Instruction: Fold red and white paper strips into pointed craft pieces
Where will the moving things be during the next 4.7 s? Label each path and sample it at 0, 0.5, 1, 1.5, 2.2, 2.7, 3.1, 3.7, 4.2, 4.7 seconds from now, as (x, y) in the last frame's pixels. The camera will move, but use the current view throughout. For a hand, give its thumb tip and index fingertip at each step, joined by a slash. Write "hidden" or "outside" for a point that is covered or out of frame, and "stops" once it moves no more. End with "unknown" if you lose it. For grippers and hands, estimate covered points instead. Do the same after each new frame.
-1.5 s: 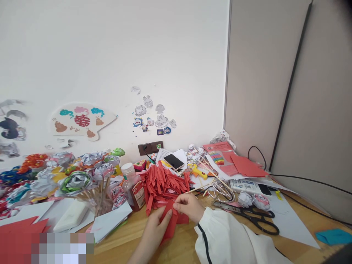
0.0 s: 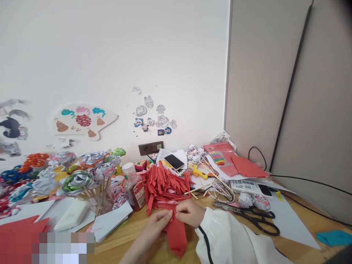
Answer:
red paper piece with pointed ends: (176, 233) (179, 239) (177, 228) (170, 204) (172, 205) (171, 208) (172, 206) (171, 209) stops
left hand: (174, 211)/(173, 222) (176, 223)/(168, 234) (174, 212)/(170, 223) (165, 203)/(159, 209) (163, 204)/(165, 198) (164, 203)/(166, 204) (166, 205)/(167, 200) (166, 204)/(166, 202) (169, 207)/(168, 204) (171, 208)/(170, 206)
right hand: (177, 215)/(184, 219) (177, 219)/(183, 223) (176, 213)/(179, 219) (178, 198)/(178, 197) (179, 198)/(176, 195) (179, 201)/(174, 201) (179, 199)/(175, 195) (179, 201)/(173, 201) (177, 204)/(175, 203) (176, 205)/(174, 204)

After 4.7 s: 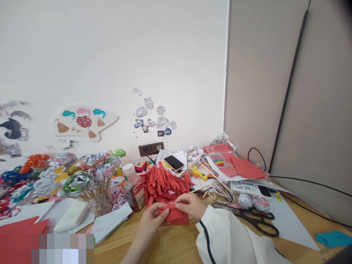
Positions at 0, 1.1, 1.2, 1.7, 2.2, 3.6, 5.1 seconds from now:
red paper piece with pointed ends: (172, 212) (175, 217) (176, 217) (175, 225) (164, 209) (170, 206) (169, 210)
left hand: (171, 209)/(170, 207) (174, 213)/(172, 222) (174, 213)/(172, 221) (176, 222)/(168, 237) (166, 207)/(165, 202) (164, 205)/(167, 202) (162, 207)/(164, 207)
right hand: (176, 206)/(173, 205) (176, 210)/(176, 212) (178, 209)/(179, 210) (178, 213)/(179, 215) (170, 216)/(169, 214) (177, 202)/(172, 200) (178, 204)/(174, 204)

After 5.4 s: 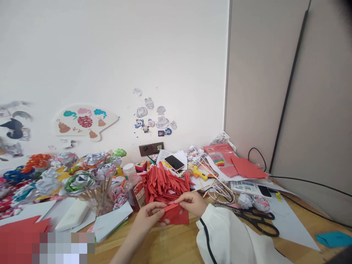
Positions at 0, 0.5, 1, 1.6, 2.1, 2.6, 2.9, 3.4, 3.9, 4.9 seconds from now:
left hand: (167, 210)/(167, 207) (169, 211)/(169, 211) (169, 209)/(169, 208) (169, 210)/(171, 209) (172, 212)/(172, 217) (173, 211)/(174, 209) (170, 212)/(170, 206) (169, 212)/(169, 209) (165, 205)/(163, 204) (161, 202)/(161, 209)
right hand: (179, 203)/(174, 203) (176, 205)/(174, 206) (177, 204)/(176, 206) (176, 207)/(175, 207) (176, 206)/(173, 207) (175, 210)/(172, 204) (175, 208)/(171, 205) (175, 210)/(172, 207) (172, 214)/(176, 212) (172, 215)/(173, 224)

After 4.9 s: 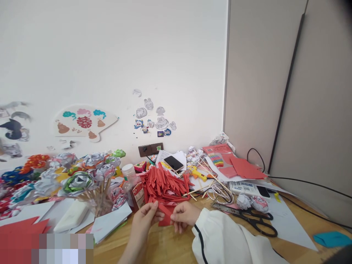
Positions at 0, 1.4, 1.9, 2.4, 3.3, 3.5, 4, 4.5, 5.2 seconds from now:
red paper piece with pointed ends: (165, 210) (170, 205) (172, 208) (170, 212) (171, 211) (171, 210) (178, 181) hidden hidden
folded red paper strip: hidden hidden hidden hidden hidden hidden hidden (167, 190) (169, 201)
left hand: (160, 203)/(160, 210) (168, 211)/(170, 218) (168, 212)/(169, 221) (172, 217)/(174, 225) (170, 217)/(170, 227) (169, 216)/(167, 226) (168, 222)/(171, 213) unknown
right hand: (171, 216)/(172, 224) (174, 207)/(172, 195) (177, 199)/(177, 201) (175, 215)/(174, 217) (177, 214)/(176, 217) (177, 212)/(177, 214) (183, 180)/(182, 184) (170, 192)/(168, 188) (177, 205)/(175, 208)

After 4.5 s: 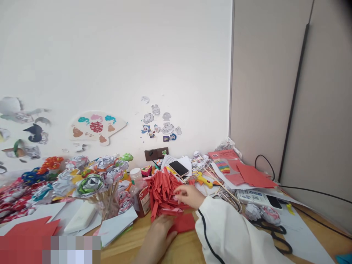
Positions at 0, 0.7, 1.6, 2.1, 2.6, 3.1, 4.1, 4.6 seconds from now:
folded red paper strip: (173, 195) (174, 206) (179, 227) (178, 228) (179, 225) (182, 216) (182, 224) (174, 220)
right hand: (176, 198)/(173, 194) (183, 212)/(181, 215) (179, 211)/(181, 217) (179, 212)/(182, 217) (180, 211)/(185, 216) (185, 203)/(188, 209) (184, 206)/(186, 214) (180, 207)/(178, 215)

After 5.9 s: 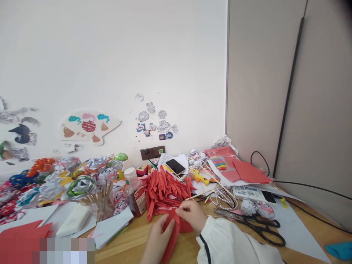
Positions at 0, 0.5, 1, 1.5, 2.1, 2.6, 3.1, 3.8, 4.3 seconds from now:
folded red paper strip: (171, 235) (171, 235) (175, 241) (180, 244) (181, 247) (183, 236) (174, 210) (171, 225) (170, 229)
left hand: (177, 219)/(177, 225) (175, 216)/(176, 222) (173, 215)/(176, 221) (178, 223)/(176, 234) (180, 226)/(175, 237) (175, 219)/(170, 227) (173, 217)/(169, 215) (177, 219)/(178, 217) (176, 216)/(178, 221)
right hand: (176, 209)/(178, 218) (177, 215)/(181, 223) (180, 219)/(185, 223) (180, 222)/(186, 225) (181, 229)/(186, 230) (177, 215)/(179, 222) (181, 203)/(183, 202) (176, 214)/(174, 213) (176, 219)/(175, 215)

